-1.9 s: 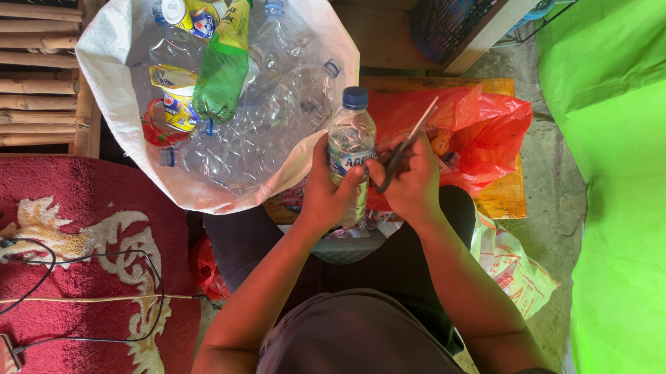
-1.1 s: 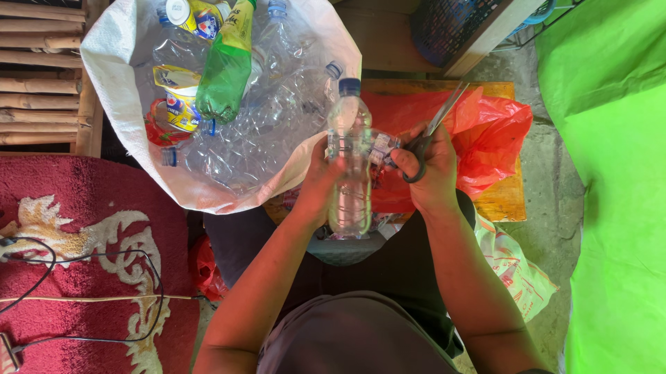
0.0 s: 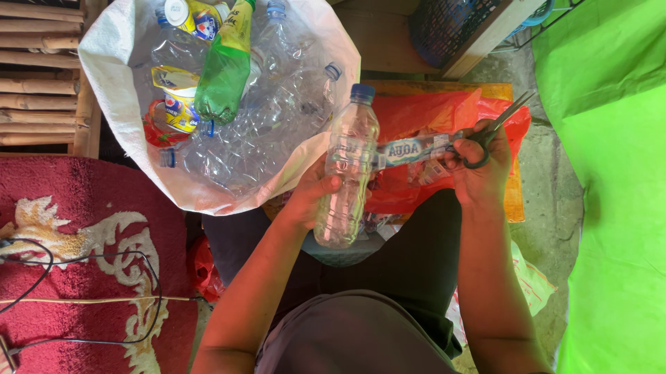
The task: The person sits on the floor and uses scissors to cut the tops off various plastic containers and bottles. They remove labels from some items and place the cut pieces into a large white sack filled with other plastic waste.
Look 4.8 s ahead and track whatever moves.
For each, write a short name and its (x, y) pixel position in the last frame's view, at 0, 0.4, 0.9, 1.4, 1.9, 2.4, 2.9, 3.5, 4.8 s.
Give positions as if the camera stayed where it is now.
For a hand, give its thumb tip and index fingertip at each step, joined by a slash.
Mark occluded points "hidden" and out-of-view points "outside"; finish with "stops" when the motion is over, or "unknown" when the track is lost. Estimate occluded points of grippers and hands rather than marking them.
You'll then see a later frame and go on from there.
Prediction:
clear plastic water bottle: (348, 169) (317, 162) (321, 161) (322, 162) (342, 170) (357, 172) (350, 188) (338, 187) (361, 187)
black-handled scissors: (487, 134) (519, 131) (449, 158) (430, 163) (426, 146) (407, 111) (405, 118) (392, 177) (391, 178)
Aqua bottle label: (410, 150) (440, 118) (398, 169) (391, 161) hidden hidden hidden hidden hidden
dark blue bottle cap: (362, 92) (316, 82) (316, 82) (318, 84) (351, 105) (387, 123) (376, 135) (352, 120) (370, 124)
left hand: (337, 179)/(354, 150) (310, 175)/(326, 145) (316, 170)/(326, 145) (319, 171)/(326, 146) (351, 192)/(340, 146) (362, 198)/(354, 153) (359, 211)/(363, 169) (344, 200)/(343, 155) (358, 187)/(377, 172)
right hand: (462, 142)/(479, 128) (490, 137)/(510, 127) (432, 162)/(444, 153) (414, 165)/(426, 158) (401, 151)/(416, 143) (378, 127)/(398, 105) (379, 145)/(390, 117) (378, 194)/(398, 179) (391, 193)/(392, 191)

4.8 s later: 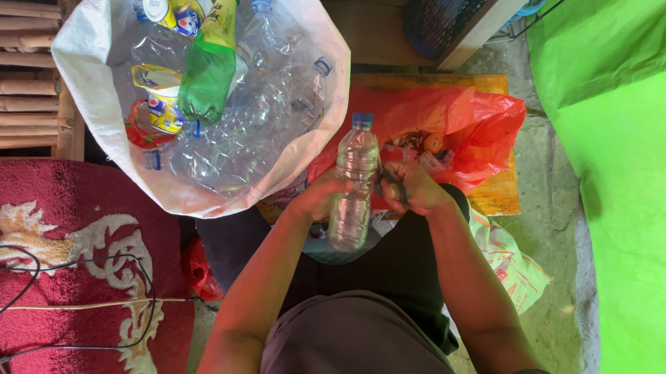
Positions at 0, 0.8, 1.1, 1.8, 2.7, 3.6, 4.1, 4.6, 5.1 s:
clear plastic water bottle: (355, 184) (339, 170) (339, 173) (349, 192) (349, 196) (371, 203) (369, 194) (361, 190) (357, 182)
black-handled scissors: (385, 175) (364, 159) (361, 160) (371, 170) (373, 172) hidden hidden hidden hidden
dark blue bottle cap: (362, 119) (335, 96) (332, 103) (348, 129) (356, 143) (400, 144) (413, 132) (406, 135) (401, 129)
left hand: (352, 185)/(371, 169) (338, 175)/(354, 151) (338, 176)/(349, 152) (347, 193)/(361, 175) (358, 205)/(358, 175) (374, 208)/(386, 186) (375, 197)/(380, 183) (370, 184)/(374, 177) (367, 182)/(369, 171)
right hand: (385, 190)/(386, 187) (369, 187)/(362, 167) (365, 178)/(360, 163) (371, 191)/(370, 170) (371, 178)/(376, 173) (407, 145)/(397, 132) (431, 133)/(413, 116) (419, 136)/(410, 122) (404, 137)/(403, 118)

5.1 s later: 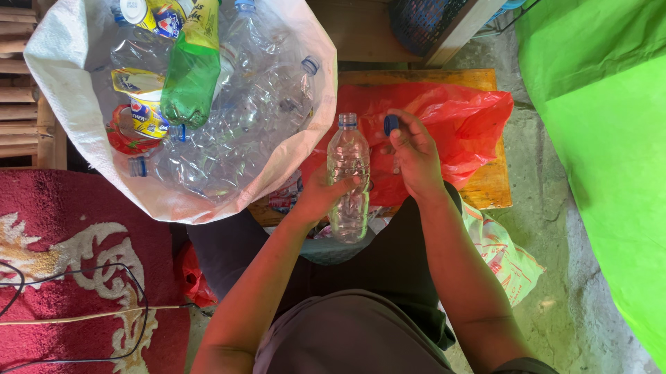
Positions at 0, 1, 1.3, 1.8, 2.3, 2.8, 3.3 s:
clear plastic water bottle: (349, 180) (287, 157) (289, 140) (283, 132) (258, 107) (289, 115) (281, 112)
left hand: (358, 180)/(360, 169) (291, 155)/(287, 136) (300, 170)/(304, 164) (306, 177)/(310, 179) (296, 174)/(292, 158) (300, 173)/(310, 170) (297, 166)/(307, 179)
right hand: (394, 133)/(392, 114) (267, 125)/(264, 106) (265, 100)/(266, 88) (247, 48)/(268, 75) (258, 104)/(266, 105) (277, 54)/(284, 71) (253, 41)/(262, 39)

